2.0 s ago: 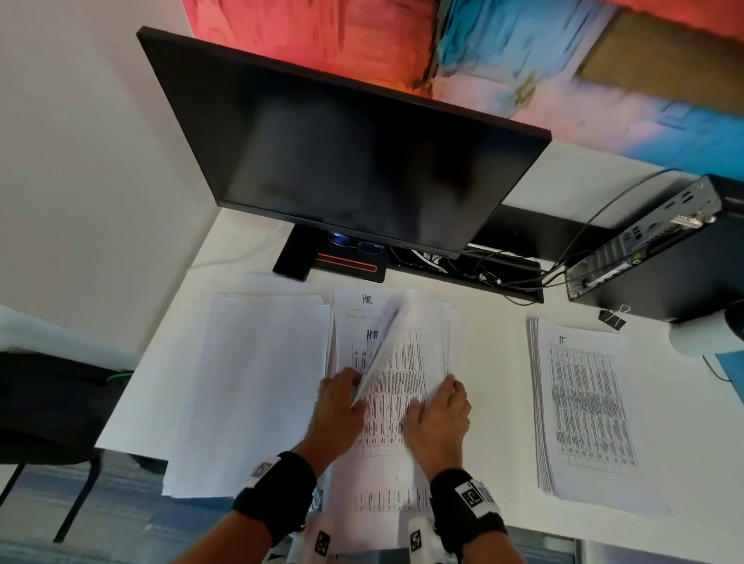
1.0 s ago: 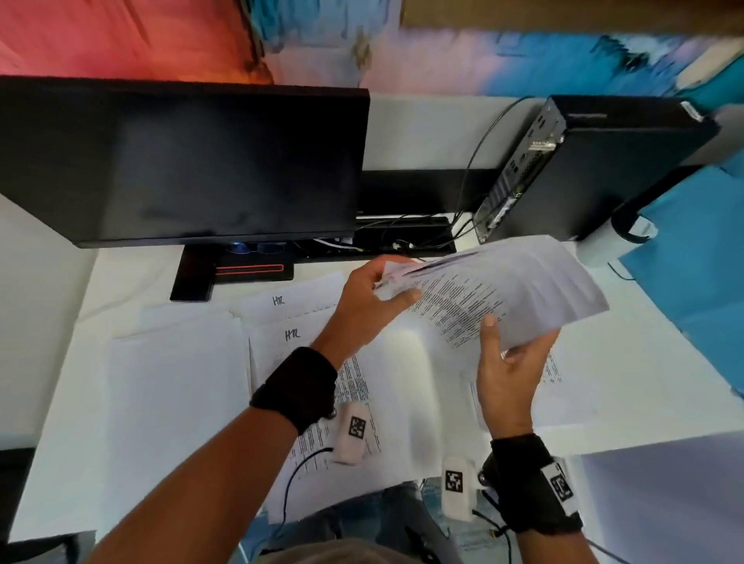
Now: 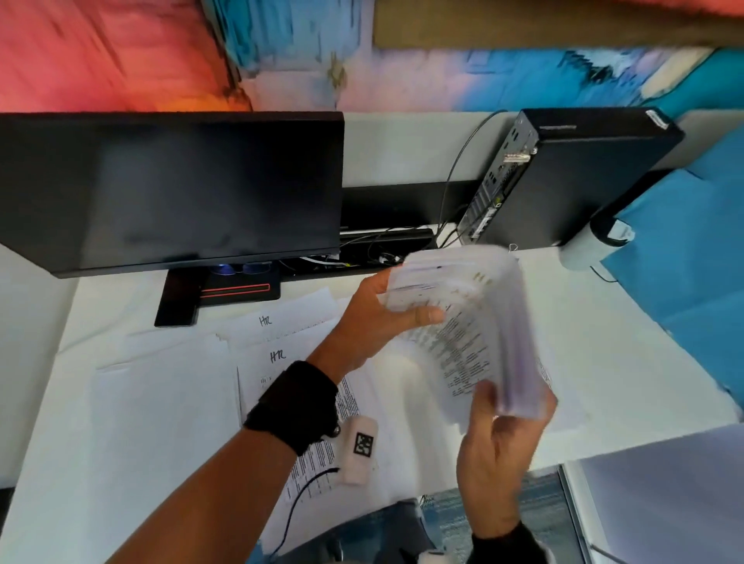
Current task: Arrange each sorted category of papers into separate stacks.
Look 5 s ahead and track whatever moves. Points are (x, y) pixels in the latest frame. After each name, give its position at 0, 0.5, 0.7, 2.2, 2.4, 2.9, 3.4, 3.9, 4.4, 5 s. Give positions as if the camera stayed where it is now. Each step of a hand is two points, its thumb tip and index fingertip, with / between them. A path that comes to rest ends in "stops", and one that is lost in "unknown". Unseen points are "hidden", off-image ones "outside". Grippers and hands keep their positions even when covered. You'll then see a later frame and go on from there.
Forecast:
paper stack labelled Admin: (471, 331) (455, 358) (450, 358) (453, 335) (451, 333) (456, 333) (464, 346) (452, 339) (451, 334) (461, 334)
left hand: (434, 317)/(434, 284) (449, 311)/(424, 265) (429, 256)/(420, 243) (439, 312)/(416, 273) (443, 303)/(406, 245) (429, 300)/(420, 247) (431, 321)/(433, 312) (421, 322)/(406, 310) (421, 314)/(419, 303) (428, 318)/(417, 306)
right hand: (489, 382)/(520, 366) (447, 392)/(452, 387) (442, 391)/(468, 361) (448, 365)/(463, 347) (465, 352)/(477, 333) (481, 348)/(492, 343) (462, 350)/(489, 333) (509, 348)/(530, 312) (493, 342)/(513, 297) (478, 340)/(490, 321)

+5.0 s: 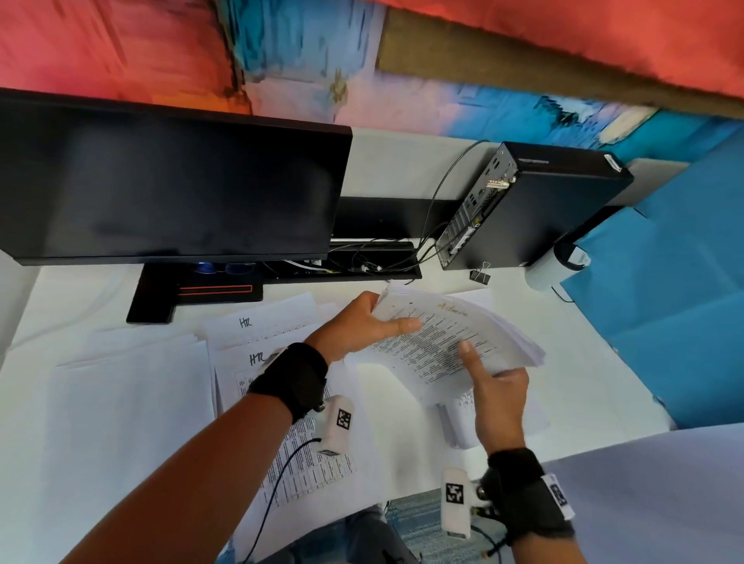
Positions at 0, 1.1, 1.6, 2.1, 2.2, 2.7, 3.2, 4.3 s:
paper stack labelled Admin: (445, 341) (436, 325) (424, 318) (439, 315) (445, 316) (434, 326) (480, 336) (483, 353)
left hand: (416, 325)/(406, 313) (403, 306)/(401, 292) (390, 301)/(391, 286) (395, 308)/(396, 290) (399, 312)/(398, 292) (403, 256)/(401, 277) (413, 336)/(418, 315) (398, 375)/(387, 367)
right hand: (461, 347)/(471, 331) (426, 382)/(449, 367) (422, 358)/(465, 338) (457, 349)/(476, 331) (458, 350)/(482, 332) (448, 363)/(462, 345) (523, 332)/(525, 326) (491, 339)/(502, 329)

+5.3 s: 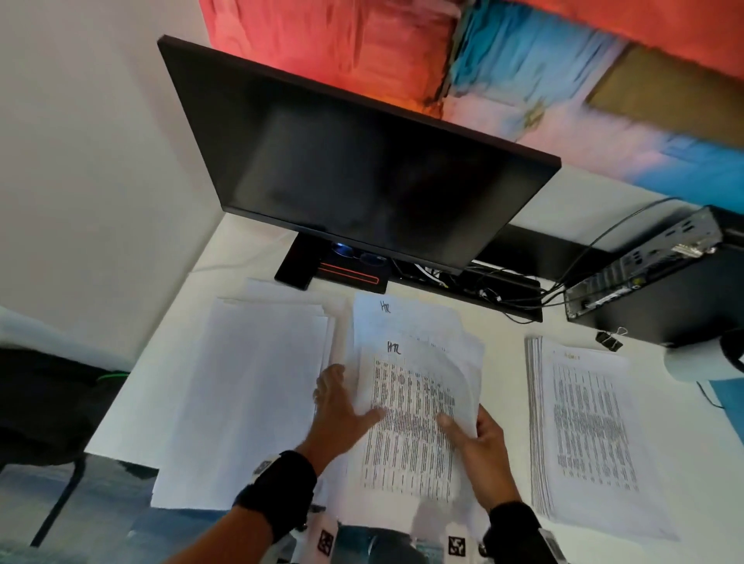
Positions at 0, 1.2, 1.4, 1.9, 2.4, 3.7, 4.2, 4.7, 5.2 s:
paper stack labelled HR: (412, 421) (707, 406) (669, 408) (623, 429) (629, 424) (614, 427) (591, 426) (592, 432) (565, 440)
left hand: (387, 409)/(349, 374) (448, 452)/(458, 425) (456, 437)/(461, 383) (550, 372)/(556, 344) (599, 378)/(587, 325) (585, 391)/(580, 357) (563, 379)/(559, 353) (532, 372)/(545, 355) (501, 390)/(510, 374)
right hand: (444, 419)/(446, 403) (703, 441)/(710, 433) (656, 435)/(671, 422) (612, 435)/(650, 419) (645, 442)/(677, 430) (603, 435)/(630, 426) (591, 447)/(606, 443) (558, 458)/(586, 451) (544, 474)/(559, 466)

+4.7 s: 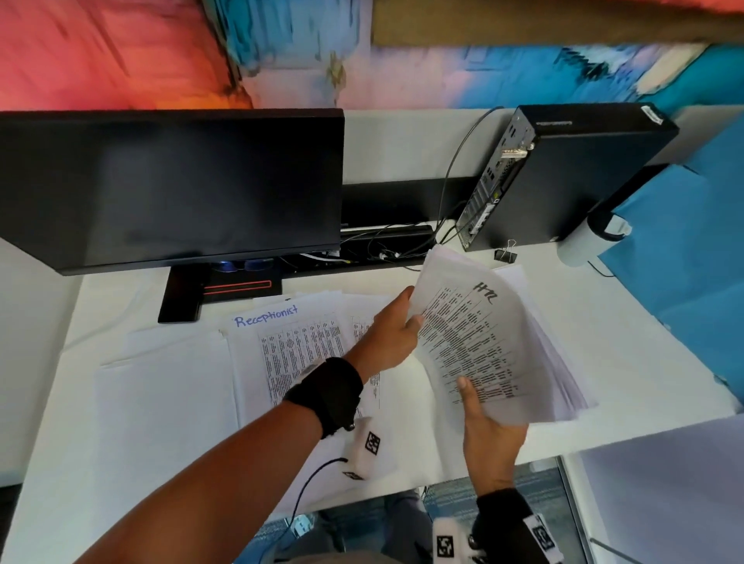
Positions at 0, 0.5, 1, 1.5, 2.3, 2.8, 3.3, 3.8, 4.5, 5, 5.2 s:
paper stack labelled HR: (482, 349) (471, 364) (528, 342) (516, 348) (510, 346) (510, 343) (508, 350) stops
paper stack labelled Receptionist: (308, 390) (308, 390) (308, 390) (308, 390) (308, 390) (308, 390) (308, 390) (341, 377) (334, 381) (327, 391) (334, 386)
left hand: (418, 316)/(427, 296) (403, 343)/(411, 324) (487, 377)/(472, 372) (491, 385)/(479, 379) (497, 366)/(465, 343) (480, 304)/(426, 304) (458, 322)/(422, 311) (321, 391)/(287, 363) (302, 377)/(254, 360) (314, 388)/(281, 370) (287, 383)/(269, 366)
right hand: (459, 384)/(482, 367) (458, 402)/(472, 389) (570, 378)/(575, 372) (559, 377)/(562, 368) (540, 360)/(560, 358) (528, 306)/(543, 299) (518, 300)/(535, 284) (356, 365)/(377, 357) (349, 367)/(379, 370) (330, 383)/(342, 369) (345, 382)/(371, 361)

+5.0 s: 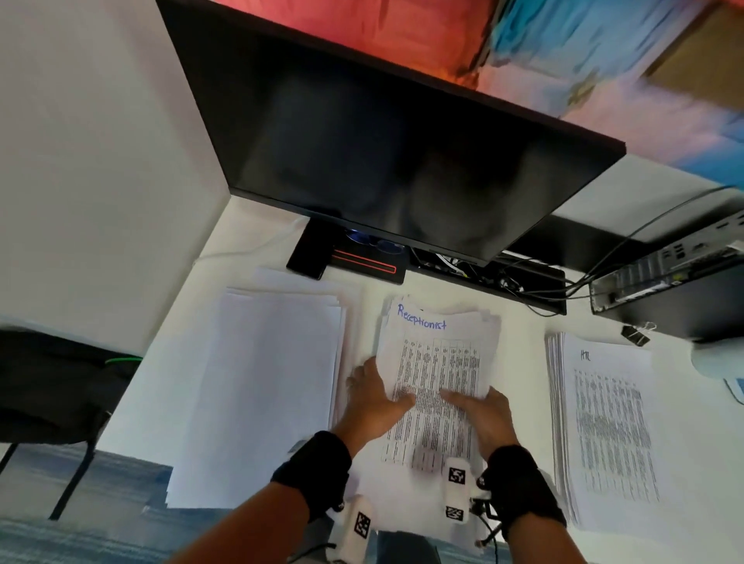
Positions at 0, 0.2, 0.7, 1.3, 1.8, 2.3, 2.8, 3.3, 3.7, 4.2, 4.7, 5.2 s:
paper stack labelled Receptionist: (432, 405) (457, 410) (585, 354) (515, 373) (495, 364) (555, 359) (502, 369) (554, 351) (526, 377) (520, 371) (484, 342) (538, 401)
left hand: (418, 395)/(381, 359) (406, 384)/(378, 353) (503, 369)/(504, 322) (506, 312)/(495, 281) (420, 253)/(439, 256) (505, 320)/(495, 288) (484, 346)/(473, 285) (500, 334)/(492, 301) (487, 349)/(485, 333) (475, 347)/(474, 330) (441, 326)/(437, 296) (474, 373)/(438, 278)
right hand: (438, 398)/(452, 389) (474, 412)/(504, 401) (579, 389)/(613, 359) (563, 366)/(589, 354) (552, 364)/(558, 349) (632, 361)/(646, 341) (530, 388)/(540, 367) (585, 363)/(607, 340) (518, 380)/(552, 363) (508, 383)/(540, 362) (495, 432)/(499, 431) (577, 390)/(585, 387)

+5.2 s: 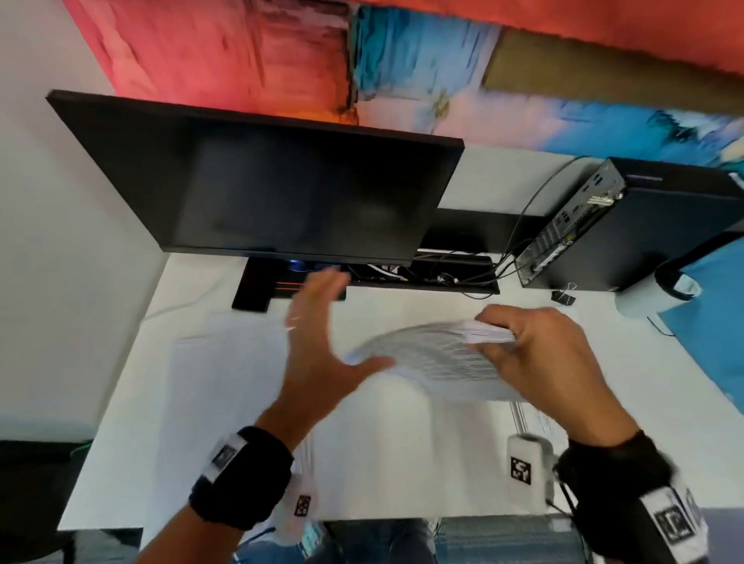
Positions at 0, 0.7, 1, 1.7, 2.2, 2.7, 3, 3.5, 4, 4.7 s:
paper stack labelled Receptionist: (439, 358) (435, 343) (445, 333) (440, 354) (484, 351) (495, 326) (506, 338) (466, 346) (582, 380) (575, 383)
left hand: (390, 351)/(341, 278) (406, 338)/(405, 310) (403, 328)/(400, 298) (398, 358)/(393, 343) (455, 311)/(441, 263) (458, 348)/(447, 322) (444, 344)/(435, 322) (428, 358)/(415, 348) (541, 391)/(530, 389) (537, 398)/(516, 391)
right hand: (470, 341)/(473, 336) (455, 345)/(469, 327) (463, 344)/(489, 316) (460, 371)/(477, 341) (548, 329)/(541, 325) (532, 398)/(530, 400) (525, 356)/(529, 328) (467, 374)/(480, 351) (597, 388)/(596, 372) (585, 391)/(588, 378)

